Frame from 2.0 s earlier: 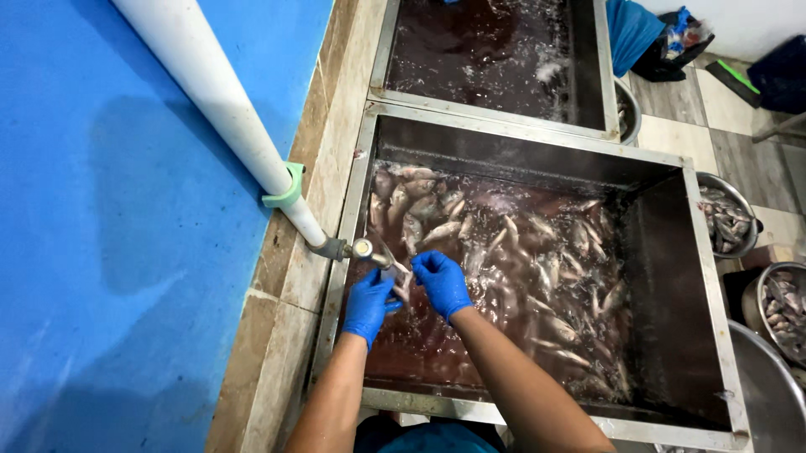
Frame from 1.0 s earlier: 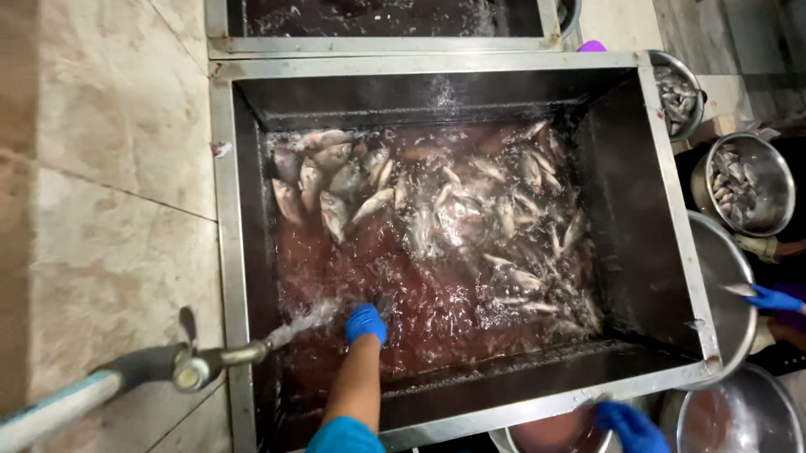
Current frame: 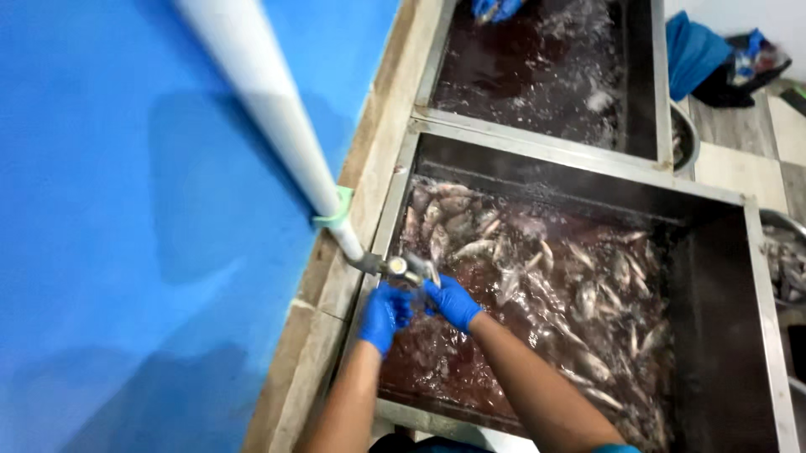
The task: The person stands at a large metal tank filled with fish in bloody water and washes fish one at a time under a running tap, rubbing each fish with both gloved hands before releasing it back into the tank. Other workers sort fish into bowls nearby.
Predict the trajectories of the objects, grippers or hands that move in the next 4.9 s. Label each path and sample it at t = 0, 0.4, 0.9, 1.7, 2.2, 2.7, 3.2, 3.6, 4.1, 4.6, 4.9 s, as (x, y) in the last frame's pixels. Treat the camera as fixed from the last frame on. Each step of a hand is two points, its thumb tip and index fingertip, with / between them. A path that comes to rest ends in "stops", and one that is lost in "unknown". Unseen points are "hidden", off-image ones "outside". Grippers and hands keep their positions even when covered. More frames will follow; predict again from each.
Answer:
small silver fish: (423, 272) (428, 295) (423, 306) (443, 287) (447, 295) (438, 282) (424, 288) (429, 293) (442, 293) (412, 299) (417, 297)
left hand: (394, 283)/(410, 292) (426, 294)/(436, 311) (441, 310)/(449, 314) (449, 311)/(447, 305) (447, 307)/(445, 312) (442, 298)/(441, 304) (412, 294)/(415, 299) (413, 298)/(414, 300) (427, 300)/(419, 296) (416, 298)/(419, 300) (416, 298)/(417, 298)
right hand: (418, 285)/(416, 284) (429, 301)/(437, 301) (439, 322)/(442, 321) (452, 301)/(458, 308) (451, 310)/(456, 308) (447, 308)/(449, 296) (421, 315)/(422, 313) (424, 318)/(419, 320) (423, 313)/(424, 321) (437, 291)/(439, 291) (419, 307)/(421, 305)

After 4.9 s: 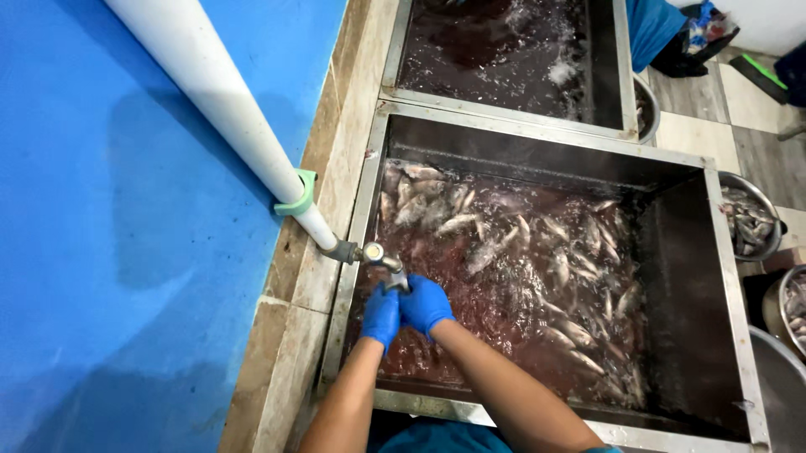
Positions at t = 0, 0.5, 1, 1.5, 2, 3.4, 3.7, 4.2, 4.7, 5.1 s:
small silver fish: (397, 282) (393, 275) (552, 317) hidden hidden hidden hidden hidden hidden hidden
small silver fish: hidden hidden hidden hidden (404, 303) (407, 267) (411, 266) (404, 267) (406, 272) (416, 270)
left hand: (396, 284)/(397, 284) (388, 273)/(397, 270) (389, 295)/(393, 305) (397, 319)/(396, 316) (403, 299)/(406, 299) (410, 271)/(410, 272) (414, 279)/(411, 271) (402, 263)/(411, 272) (394, 271)/(404, 277) (404, 275)/(404, 277)
right hand: (400, 292)/(401, 290) (397, 277)/(399, 269) (548, 343)/(544, 340) outside/(665, 451) (510, 351)/(504, 344) (414, 270)/(419, 274) (418, 268)/(425, 273) (407, 278)/(411, 271) (408, 297)/(406, 296) (414, 296)/(408, 296)

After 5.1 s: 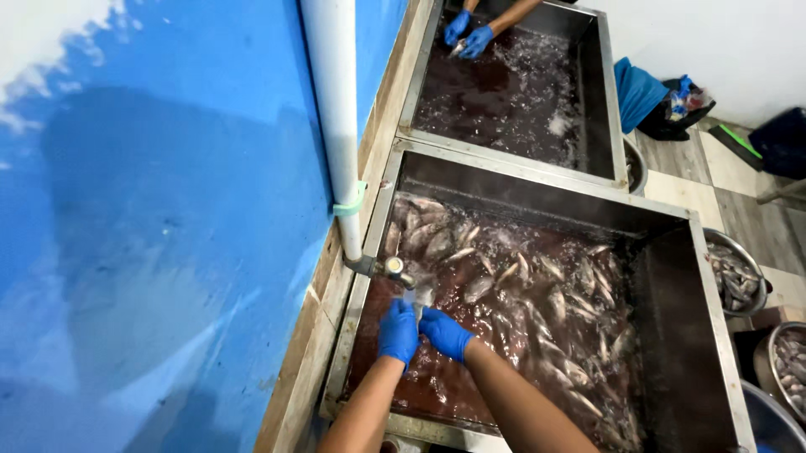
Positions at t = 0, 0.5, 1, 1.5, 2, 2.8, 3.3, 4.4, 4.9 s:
small silver fish: (419, 299) (419, 295) (426, 306) (407, 303) (412, 303) (405, 295) (407, 291) (414, 290) outside
left hand: (408, 303)/(407, 305) (408, 304)/(401, 303) (408, 300)/(405, 302) (411, 316)/(412, 300) (410, 307)/(409, 306) (402, 290)/(403, 297) (410, 287)/(408, 292) (383, 288)/(393, 276) (389, 369)/(374, 356)
right hand: (416, 324)/(410, 324) (409, 319)/(401, 327) (433, 318)/(427, 325) (410, 311)/(405, 307) (416, 302)/(417, 302) (408, 296)/(411, 293) (409, 287)/(414, 290) (427, 298)/(421, 301) (782, 452)/(774, 451)

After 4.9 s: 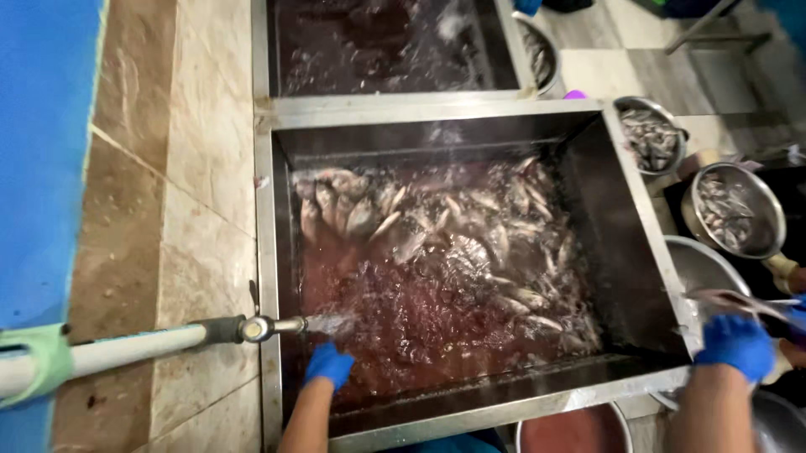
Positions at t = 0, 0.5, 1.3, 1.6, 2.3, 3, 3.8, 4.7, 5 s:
small silver fish: hidden hidden (335, 306) (328, 290) (343, 299) (351, 292) (348, 301) (345, 295) (344, 286)
left hand: (350, 353)/(332, 344) (370, 362)/(367, 365) (324, 310)/(324, 291) (338, 285)/(344, 308) (353, 293)/(359, 301) (354, 295)/(368, 309) (337, 311)/(342, 321) (333, 310)/(324, 306) (337, 312)/(332, 304)
right hand: (713, 306)/(706, 306) (570, 362)/(565, 361) (345, 305)/(351, 300) (338, 283)/(341, 281) (348, 302)/(351, 297) (355, 310)/(354, 290) (349, 335)/(349, 334) (343, 323)/(335, 322) (341, 312)/(339, 317)

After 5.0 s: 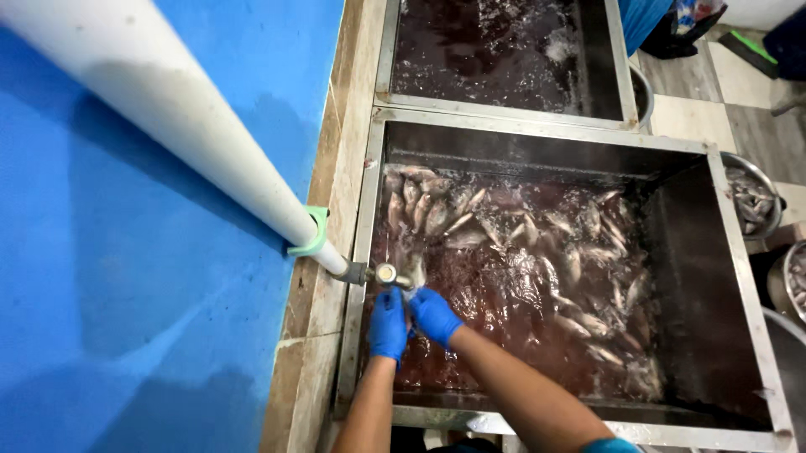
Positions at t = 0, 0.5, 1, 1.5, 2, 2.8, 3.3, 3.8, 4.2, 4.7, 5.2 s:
small silver fish: (414, 277) (421, 289) (431, 298) (423, 316) (404, 311) (408, 294) (416, 284) (456, 306) (479, 312) (469, 319) (464, 337)
left hand: (403, 299)/(399, 291) (399, 291)/(396, 294) (412, 287)/(415, 297) (406, 304)/(418, 320) (402, 310)/(409, 314) (413, 306)/(407, 297) (414, 297)/(414, 293) (452, 306)/(447, 283) (474, 323)/(466, 300) (463, 319)/(456, 319) (466, 341)/(449, 335)
right hand: (408, 300)/(404, 304) (409, 313)/(403, 316) (432, 320)/(421, 322) (436, 325)/(422, 327) (410, 309)/(414, 303) (406, 294)/(415, 292) (420, 296)/(422, 293) (472, 306)/(470, 302) (496, 325)/(499, 297) (483, 315)/(487, 307) (477, 343)/(481, 341)

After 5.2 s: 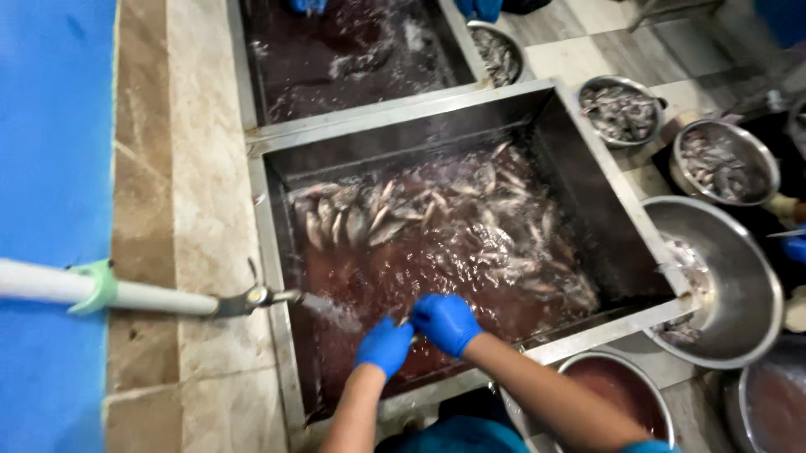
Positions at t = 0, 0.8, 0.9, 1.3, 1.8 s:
small silver fish: (405, 322) (438, 333) (500, 325) (752, 259) hidden
left hand: (408, 326)/(395, 326) (426, 346)/(426, 330) (433, 349)/(432, 330) (388, 344)/(358, 317) (389, 326)/(379, 328)
right hand: (416, 323)/(420, 320) (450, 333)/(446, 332) (520, 324)/(511, 328) (667, 368)/(658, 362) (596, 424)/(592, 413)

